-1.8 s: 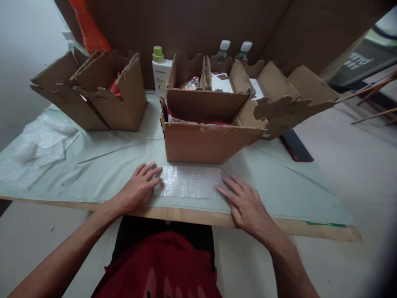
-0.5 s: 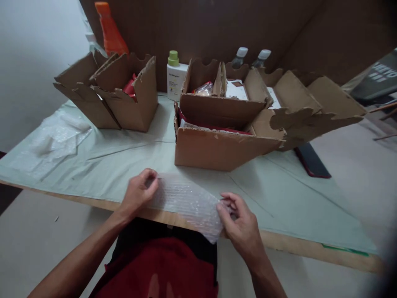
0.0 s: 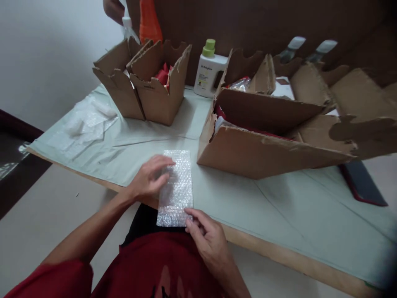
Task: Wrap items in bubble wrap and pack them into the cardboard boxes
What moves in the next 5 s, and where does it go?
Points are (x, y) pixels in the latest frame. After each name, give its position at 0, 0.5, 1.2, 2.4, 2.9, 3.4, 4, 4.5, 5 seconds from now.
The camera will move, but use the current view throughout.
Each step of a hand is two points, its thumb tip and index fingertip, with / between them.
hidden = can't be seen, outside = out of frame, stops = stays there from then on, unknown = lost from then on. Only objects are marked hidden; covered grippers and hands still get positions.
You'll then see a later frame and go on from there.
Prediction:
bubble wrap sheet: (176, 188) (173, 176) (173, 178) (182, 205) outside (248, 130) (252, 125) (189, 152) (208, 160)
cardboard box with dark red and white packets: (267, 141) (267, 141) (267, 141) (267, 141) (267, 141) (267, 141) (268, 142) (198, 165) (229, 177)
left hand: (169, 174)/(177, 164) (162, 191)/(166, 179) (163, 191)/(168, 183) (180, 199)/(179, 190) (258, 142)/(259, 121) (254, 142)/(256, 139) (228, 151)/(216, 119) (172, 184)/(159, 149) (187, 201)/(164, 157)
right hand: (188, 217)/(181, 210) (197, 211)/(193, 198) (183, 191)/(176, 185) (192, 208)/(191, 192) outside/(392, 103) (260, 130)/(258, 137) (309, 170)/(315, 153) (239, 196)/(253, 161) (253, 210)/(261, 186)

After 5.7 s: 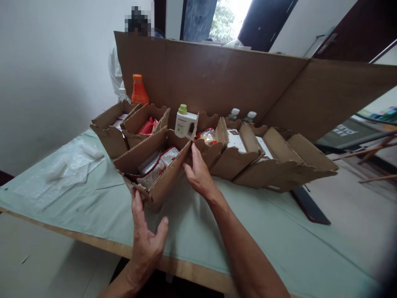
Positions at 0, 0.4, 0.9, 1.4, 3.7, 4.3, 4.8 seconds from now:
cardboard box with dark red and white packets: (156, 168) (157, 165) (178, 140) (175, 137) stops
cardboard box with bright red packets: (146, 124) (146, 124) (146, 124) (146, 131) (220, 180) stops
long bubble wrap strip: hidden hidden hidden hidden (76, 159) (205, 240) (214, 239)
left hand: (163, 211)/(135, 188) (165, 216)/(143, 193) (186, 177)/(175, 154) (124, 211)/(123, 197) (83, 167)/(78, 162) (187, 262)/(191, 237) (173, 226)/(170, 226)
right hand: (184, 163)/(190, 140) (181, 166)/(181, 148) (188, 175)/(187, 170) (151, 148)/(150, 133) (225, 227)/(223, 221) (245, 246)/(248, 230) (264, 248)/(260, 240)

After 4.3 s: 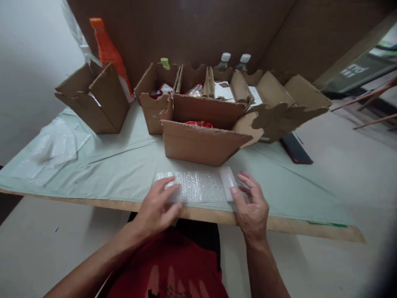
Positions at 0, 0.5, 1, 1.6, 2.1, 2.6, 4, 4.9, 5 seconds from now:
long bubble wrap strip: (195, 186) (206, 187) (183, 179) (183, 182) (181, 181) (180, 181) (140, 161) (143, 171) (143, 175)
left hand: (179, 203)/(182, 186) (168, 182)/(166, 182) (145, 171)/(137, 157) (140, 171)/(136, 151) (167, 189)/(169, 172) (137, 176)/(134, 173) (133, 185)/(130, 169) (136, 197)/(137, 187) (135, 198)/(137, 189)
right hand: (231, 185)/(234, 173) (250, 187)/(248, 182) (231, 179)/(233, 173) (231, 183)/(241, 171) (200, 192)/(201, 176) (221, 177)/(222, 175) (157, 191)/(149, 181) (150, 195)/(146, 193) (150, 194)/(145, 192)

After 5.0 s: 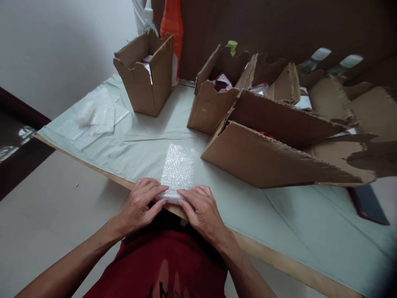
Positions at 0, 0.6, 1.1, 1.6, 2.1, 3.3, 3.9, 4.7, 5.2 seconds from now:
cardboard box with bright red packets: (278, 146) (278, 146) (278, 146) (278, 146) (278, 146) (265, 165) (297, 124) (181, 146) (187, 121)
long bubble wrap strip: (177, 174) (179, 179) (170, 193) (198, 211) outside (298, 184) (391, 138) (202, 163) (190, 139)
left hand: (164, 196)/(169, 187) (166, 187)/(169, 177) (167, 195)/(168, 185) (198, 221)/(201, 202) (250, 148)/(264, 146) (215, 175)/(204, 151) (221, 176)/(201, 127) (147, 149)/(139, 126) unknown
right hand: (180, 197)/(176, 193) (183, 195)/(179, 186) (181, 195)/(176, 189) (200, 215)/(199, 203) outside (286, 197)/(275, 192) (380, 213)/(355, 229) (210, 186)/(219, 164) (190, 166)/(200, 145)

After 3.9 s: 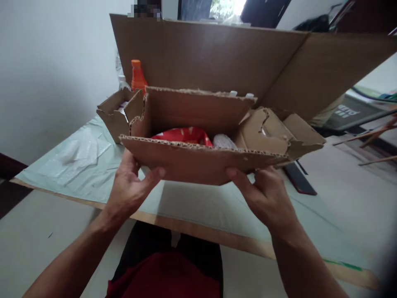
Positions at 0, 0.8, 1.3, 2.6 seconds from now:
cardboard box with bright red packets: (198, 141) (154, 164) (159, 146) (151, 118)
long bubble wrap strip: (225, 142) (172, 175) (163, 159) hidden
left hand: (169, 173)/(157, 148) (128, 171)/(120, 155) unknown
right hand: (234, 174)/(244, 189) (181, 192)/(185, 173) (166, 180)/(172, 162) (162, 186)/(157, 176)

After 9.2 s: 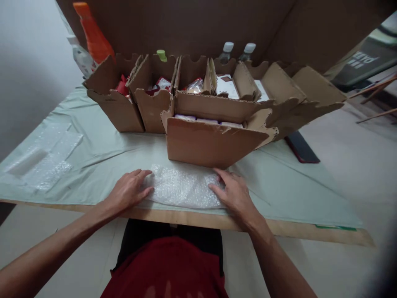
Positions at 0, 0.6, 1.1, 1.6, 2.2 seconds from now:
wide bubble wrap sheet: (183, 185) (196, 198) (191, 199) (198, 202) (203, 206)
left hand: (149, 186)/(151, 174) (162, 239)/(169, 223) (186, 204)/(189, 181) (169, 242)/(181, 204) (162, 206)/(164, 206)
right hand: (212, 180)/(210, 170) (246, 231)/(238, 227) (191, 197)/(192, 177) (237, 239)/(236, 215) (244, 225)/(242, 216)

